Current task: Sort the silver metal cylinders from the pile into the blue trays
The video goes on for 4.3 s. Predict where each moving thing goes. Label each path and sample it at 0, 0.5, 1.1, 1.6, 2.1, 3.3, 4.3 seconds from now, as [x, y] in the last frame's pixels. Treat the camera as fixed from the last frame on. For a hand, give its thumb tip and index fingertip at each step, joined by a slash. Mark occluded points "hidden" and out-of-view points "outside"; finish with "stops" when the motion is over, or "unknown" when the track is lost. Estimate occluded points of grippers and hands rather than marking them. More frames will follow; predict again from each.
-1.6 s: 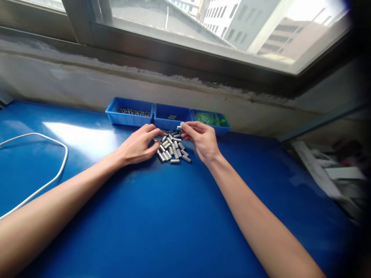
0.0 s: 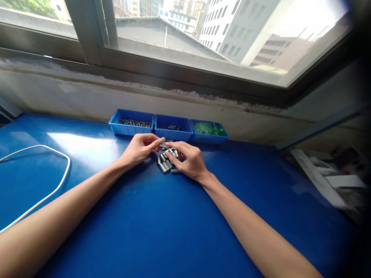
silver metal cylinder: [162, 141] [174, 139] hidden hidden hidden hidden hidden
silver metal cylinder: hidden hidden [164, 154] [155, 147] [174, 145] hidden hidden
left hand: [167, 141]/[162, 147] [167, 143]/[167, 140] [170, 158]/[171, 153] [160, 147]/[160, 148] [167, 145]/[165, 132] [171, 157]/[166, 155] [163, 152]/[167, 146]
right hand: [168, 155]/[164, 146] [175, 142]/[176, 139] [184, 138]/[184, 131] [183, 138]/[182, 134] [176, 143]/[175, 137] [179, 136]/[179, 131] [182, 140]/[179, 138]

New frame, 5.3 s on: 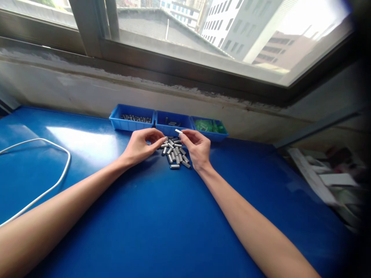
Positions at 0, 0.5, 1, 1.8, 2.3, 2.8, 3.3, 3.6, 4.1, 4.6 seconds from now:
silver metal cylinder: hidden hidden hidden hidden hidden hidden [185, 158] [187, 159] [180, 137] hidden
left hand: [170, 140]/[165, 140] [175, 168]/[176, 159] [176, 166]/[175, 164] [171, 144]/[168, 141] [169, 138]/[166, 139] [174, 161]/[173, 150] [174, 161]/[175, 153] [174, 155]/[177, 147] [170, 146]/[171, 144] [170, 155]/[171, 149]
right hand: [180, 133]/[181, 131] [186, 127]/[189, 122] [187, 129]/[183, 129] [174, 147]/[171, 138] [178, 142]/[179, 137] [181, 125]/[182, 114] [188, 165]/[187, 161] [188, 163]/[187, 158] [179, 144]/[182, 137] [181, 125]/[182, 121]

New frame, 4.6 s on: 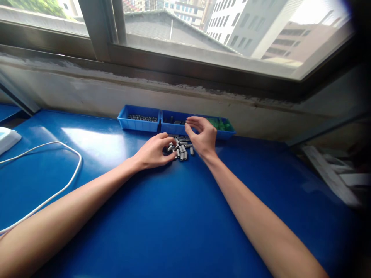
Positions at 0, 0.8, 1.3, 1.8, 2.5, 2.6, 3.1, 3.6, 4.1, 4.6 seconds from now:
silver metal cylinder: hidden hidden hidden [170, 150] [170, 135] [172, 137] [191, 122] hidden hidden hidden
silver metal cylinder: hidden hidden hidden hidden hidden hidden [162, 141] [165, 136] [163, 129] [172, 138]
left hand: [176, 153]/[177, 148] [170, 153]/[174, 149] [171, 151]/[173, 151] [172, 155]/[176, 152] [172, 134]/[168, 131] [172, 135]/[169, 133] [168, 143]/[166, 140] [167, 135]/[166, 132] [168, 129]/[164, 131] [174, 138]/[171, 137]
right hand: [187, 123]/[187, 120] [183, 136]/[180, 138] [184, 135]/[181, 137] [183, 136]/[180, 137] [177, 142]/[176, 135] [175, 145]/[173, 134] [192, 126]/[193, 123] [188, 129]/[185, 127] [180, 137]/[177, 136] [175, 142]/[172, 137]

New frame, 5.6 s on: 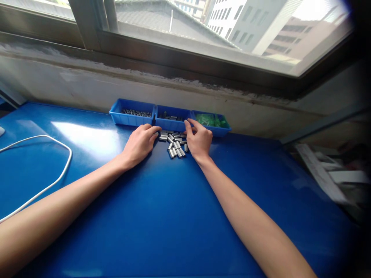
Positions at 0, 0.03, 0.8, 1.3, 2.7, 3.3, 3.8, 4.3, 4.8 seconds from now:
silver metal cylinder: hidden hidden hidden hidden [167, 132] [173, 127] hidden hidden hidden
left hand: [157, 134]/[162, 129] [158, 133]/[163, 128] [169, 130]/[168, 123] [175, 159]/[181, 154] [169, 133]/[163, 131] [170, 131]/[168, 126] [175, 157]/[178, 153] [173, 143]/[173, 141] [170, 135]/[166, 129]
right hand: [186, 121]/[186, 119] [186, 121]/[186, 119] [169, 137]/[167, 134] [187, 120]/[186, 121] [168, 138]/[167, 133] [174, 131]/[174, 129] [186, 120]/[186, 120] [183, 123]/[181, 122] [176, 131]/[175, 127]

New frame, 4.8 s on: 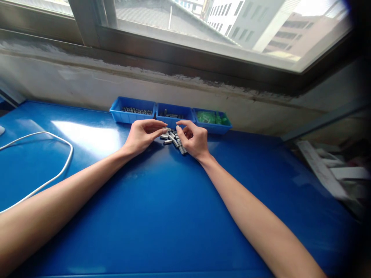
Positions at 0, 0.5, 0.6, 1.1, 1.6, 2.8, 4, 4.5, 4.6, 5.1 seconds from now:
silver metal cylinder: hidden hidden hidden hidden [177, 153] [167, 131] hidden hidden hidden hidden
silver metal cylinder: hidden hidden hidden hidden hidden hidden hidden [168, 152] [168, 151] [167, 143]
left hand: [171, 132]/[167, 127] [172, 131]/[167, 130] [172, 131]/[167, 131] [176, 154]/[184, 147] [175, 154]/[179, 153] [170, 125]/[167, 125] [173, 146]/[176, 147] [173, 138]/[175, 136] [177, 153]/[179, 149] [176, 145]/[179, 142]
right hand: [177, 128]/[175, 125] [169, 136]/[168, 132] [170, 136]/[168, 132] [188, 118]/[188, 118] [186, 119]/[185, 120] [169, 135]/[168, 131] [185, 119]/[183, 121] [183, 121]/[181, 124] stops

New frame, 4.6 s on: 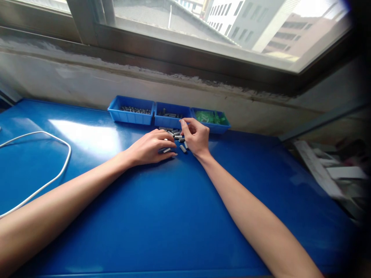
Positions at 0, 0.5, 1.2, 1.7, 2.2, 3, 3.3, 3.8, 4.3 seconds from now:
silver metal cylinder: [166, 151] [166, 143] [164, 132] [184, 116] hidden hidden hidden hidden hidden
silver metal cylinder: hidden hidden hidden hidden hidden [163, 129] [165, 132] [176, 120] hidden
left hand: [175, 153]/[177, 149] [174, 145]/[178, 141] [167, 129]/[166, 122] [166, 138]/[167, 137] [169, 139]/[172, 136] [168, 125]/[162, 132] [169, 128]/[162, 135] [166, 127]/[163, 132] [167, 141]/[168, 141]
right hand: [181, 121]/[179, 124] [180, 121]/[178, 123] [165, 139]/[166, 133] [184, 119]/[185, 120] [185, 120]/[181, 120] [169, 137]/[168, 130] [167, 137]/[166, 134] [177, 125]/[176, 122] [182, 121]/[181, 119]

